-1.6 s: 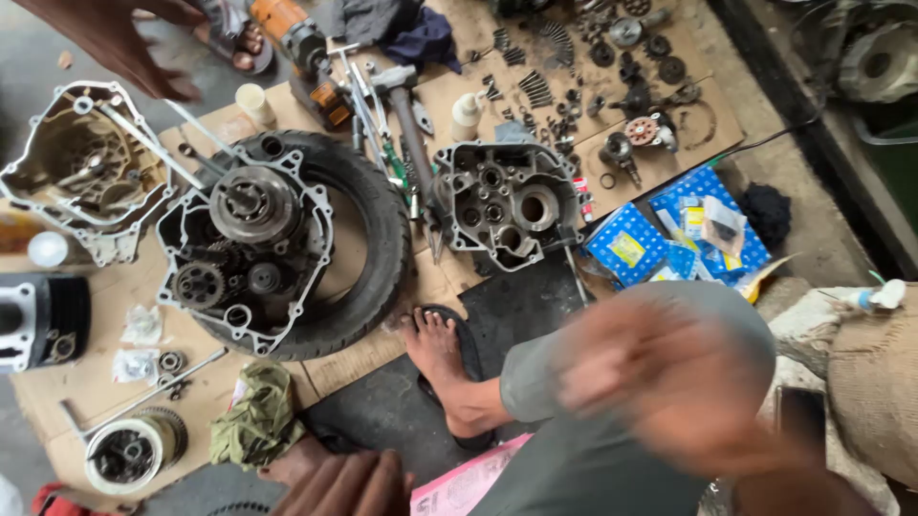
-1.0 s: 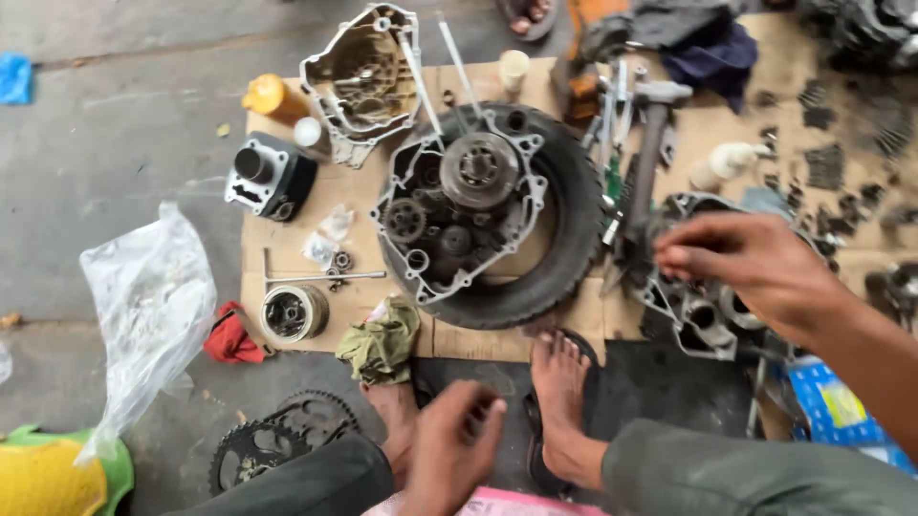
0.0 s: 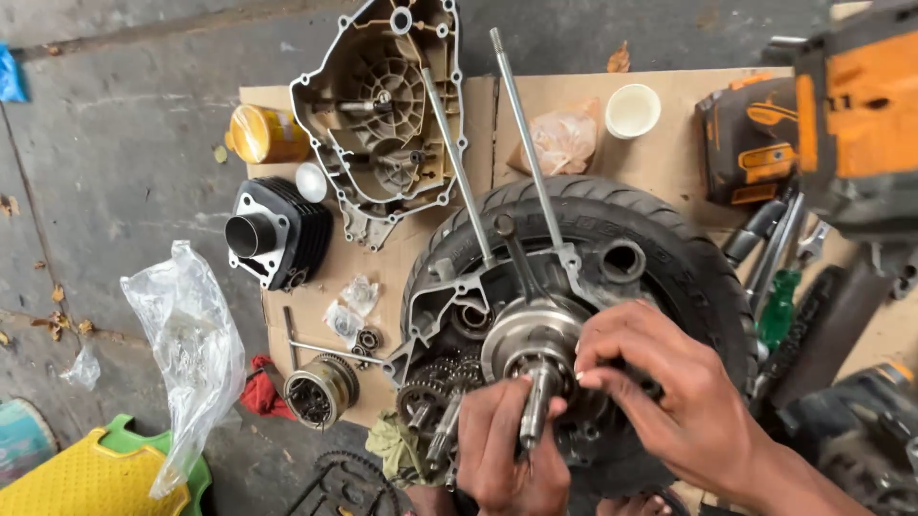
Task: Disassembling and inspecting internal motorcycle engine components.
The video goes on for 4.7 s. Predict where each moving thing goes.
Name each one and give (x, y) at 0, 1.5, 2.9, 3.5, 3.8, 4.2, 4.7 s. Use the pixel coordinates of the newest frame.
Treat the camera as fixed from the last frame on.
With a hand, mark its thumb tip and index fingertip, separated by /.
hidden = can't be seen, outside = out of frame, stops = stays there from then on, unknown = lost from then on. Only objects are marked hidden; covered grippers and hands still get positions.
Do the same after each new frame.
left hand: (547, 386)/(528, 378) (561, 395)/(533, 371) (550, 406)/(516, 385) (507, 427)/(469, 402) (499, 407)/(482, 371) (500, 408)/(486, 374) (506, 409)/(489, 374)
right hand: (588, 373)/(592, 359) (581, 374)/(571, 346) (570, 352)/(564, 328) (608, 411)/(606, 403) (520, 395)/(520, 384) (526, 411)/(517, 386) (529, 407)/(514, 382)

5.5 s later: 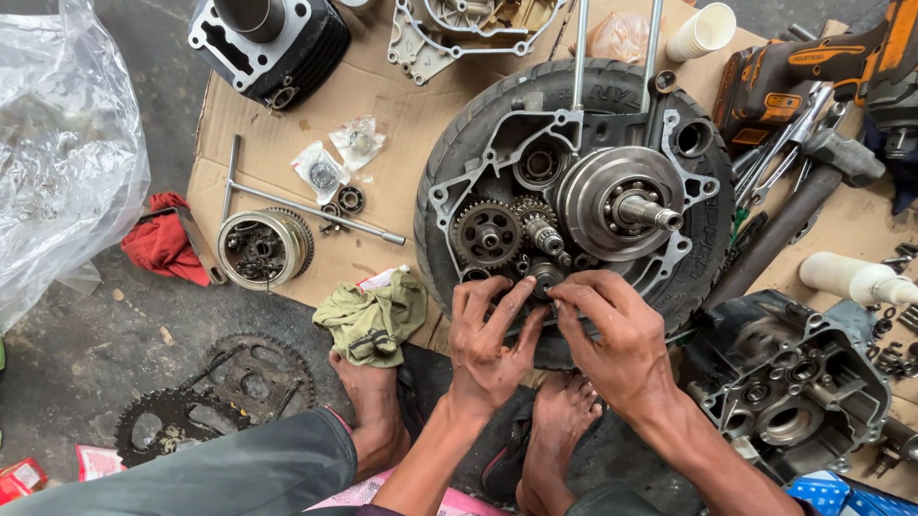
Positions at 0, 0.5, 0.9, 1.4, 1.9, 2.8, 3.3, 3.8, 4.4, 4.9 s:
olive green rag: (372, 317) (372, 317) (372, 317) (372, 317) (372, 317) (372, 317) (372, 317) (337, 323) (290, 292) (290, 292)
left hand: (539, 311)/(530, 278) (538, 312)/(531, 277) (539, 311)/(532, 278) (542, 306)/(532, 275) (543, 304)/(529, 274) outside (222, 266)/(216, 258) (239, 293)/(234, 276) (215, 281)/(196, 256) (214, 255)/(211, 221)
right hand: (563, 302)/(559, 286) (574, 325)/(553, 285) (575, 317)/(562, 289) (573, 315)/(560, 289) (584, 302)/(574, 277) (534, 308)/(570, 253) (589, 392)/(573, 368) (365, 314)/(370, 309) (286, 299)/(284, 281) (243, 288)/(241, 270)

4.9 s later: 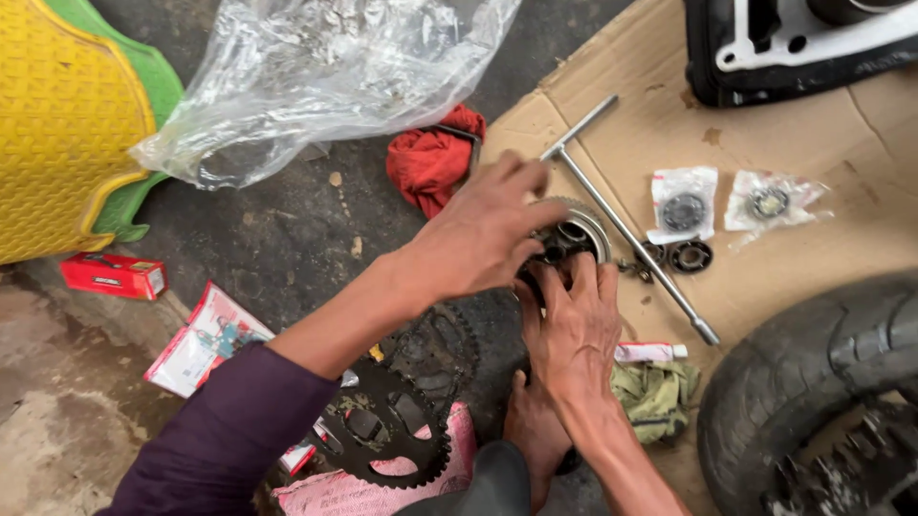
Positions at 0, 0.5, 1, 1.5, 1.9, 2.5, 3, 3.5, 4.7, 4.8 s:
metal lever arm with eyelet and spring: hidden (565, 185) (563, 179) (556, 167) (551, 160) (531, 167) (522, 200) (516, 208) (505, 224) (506, 224)
dark star-shaped shift cam: hidden hidden (633, 260) (688, 255) (692, 259) (687, 254) (690, 247) (647, 257) hidden hidden
left hand: (535, 249)/(566, 212) (558, 189)/(570, 178) (567, 186)/(575, 169) (559, 174)/(562, 157) (547, 166)/(545, 149) (536, 175)/(539, 164) (520, 205)/(528, 197) (513, 215)/(520, 211) (476, 243)/(485, 206) (475, 243)/(485, 206)
right hand: (520, 287)/(533, 267) (539, 273)/(562, 267) (644, 274)/(646, 279) (714, 266)/(698, 266) (721, 264)/(700, 261) (712, 264)/(696, 252) (713, 259)/(702, 251) (642, 275)/(657, 260) (590, 241)/(609, 208) (581, 226)/(609, 185)

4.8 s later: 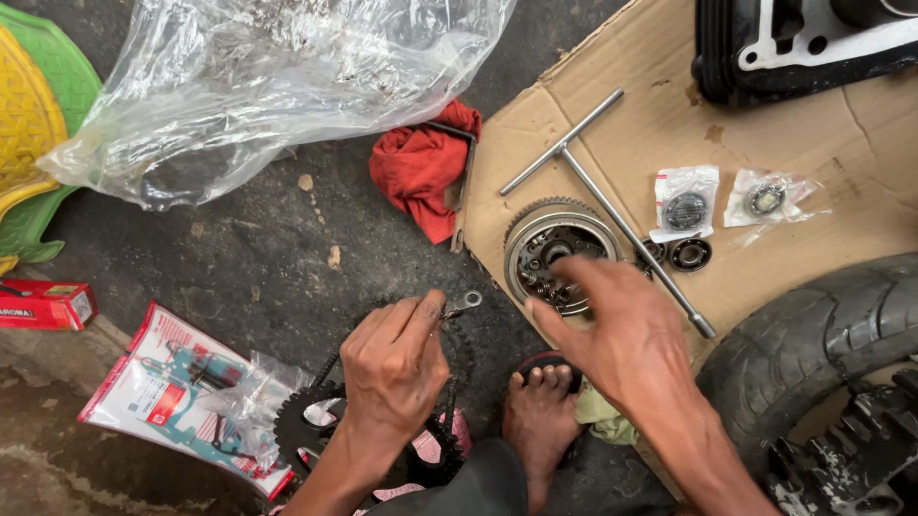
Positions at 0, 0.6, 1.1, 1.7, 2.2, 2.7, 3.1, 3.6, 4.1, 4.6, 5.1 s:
metal lever arm with eyelet and spring: (458, 305) (453, 308) (455, 306) (455, 295) (457, 294) (459, 292) (456, 293) (451, 290) (448, 290) (440, 291) (439, 282)
small steel bolt: hidden hidden (553, 239) (562, 239) (556, 232) (558, 233) (560, 234) (607, 283) (552, 230) hidden hidden
left hand: (426, 325)/(434, 289) (425, 321)/(429, 295) (425, 323)/(431, 293) (423, 309)/(432, 281) (425, 308)/(436, 281) (424, 312)/(434, 280) (422, 313)/(432, 280) (421, 303)/(431, 281) (414, 305)/(423, 277) (409, 307)/(413, 275) (410, 305)/(409, 267)
right hand: (535, 306)/(561, 262) (517, 260)/(558, 240) (549, 247)/(549, 244) (557, 252)/(570, 235) (535, 239)/(556, 258) (539, 245)/(555, 239) (537, 239)/(557, 266) (585, 287)/(586, 288) (530, 230)/(557, 267) (594, 246)/(605, 232) (562, 249)/(560, 224)

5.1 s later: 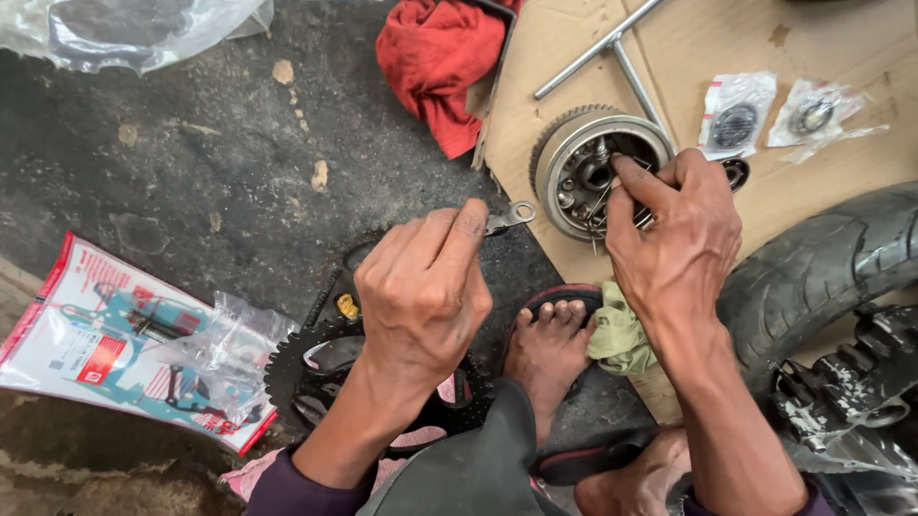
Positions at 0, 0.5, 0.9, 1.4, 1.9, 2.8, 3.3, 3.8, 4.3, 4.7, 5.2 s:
metal lever arm with eyelet and spring: (508, 218) (507, 213) (510, 211) (500, 203) (492, 204) (482, 207) (488, 196) stops
left hand: (465, 247)/(474, 198) (465, 240)/(473, 191) (466, 236)/(474, 189) (463, 237)/(465, 184) (462, 250)/(457, 186) (458, 256)/(447, 190) (463, 245)/(451, 178) stops
right hand: (619, 187)/(618, 159) (673, 179)/(669, 161) (721, 160)/(712, 141) (626, 208)/(644, 171) (675, 216)/(676, 180) (656, 227)/(636, 185) (633, 127)/(670, 97) (659, 135)/(680, 113) (666, 160)/(669, 140) (659, 147)/(657, 116) (663, 114)/(637, 111)

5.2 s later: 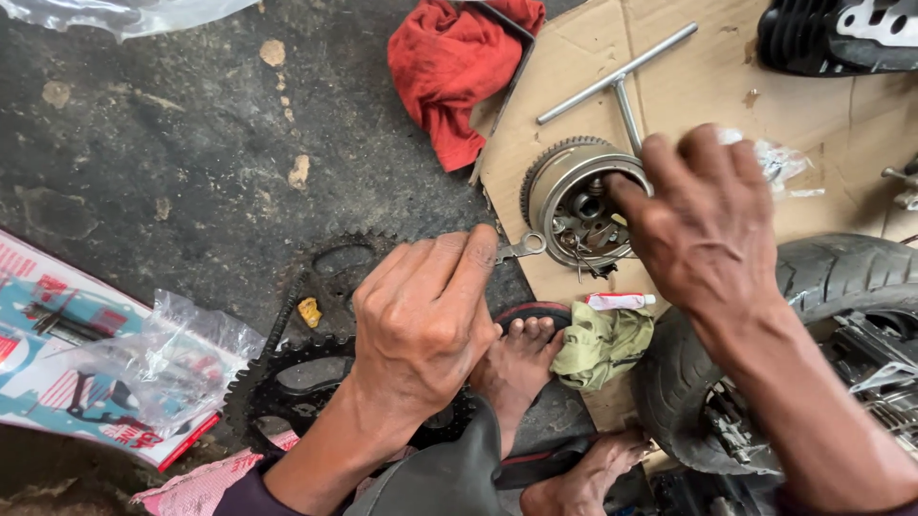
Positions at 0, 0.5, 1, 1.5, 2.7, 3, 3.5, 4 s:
metal lever arm with eyelet and spring: (518, 248) (518, 248) (522, 247) (533, 262) (538, 269) (541, 298) (507, 260) (555, 258)
left hand: (474, 283)/(482, 223) (474, 290)/(483, 224) (481, 287)/(489, 225) (476, 286)/(492, 237) (493, 276)/(514, 251) (495, 300)/(519, 281) (505, 265)/(498, 249) (558, 265)/(551, 272)
right hand: (645, 193)/(621, 185) (641, 207)/(635, 187) (628, 219)/(636, 197) (649, 234)/(625, 200) (744, 381)/(737, 353) (706, 307)/(708, 286) (661, 255)/(641, 242) (643, 404)/(671, 349)

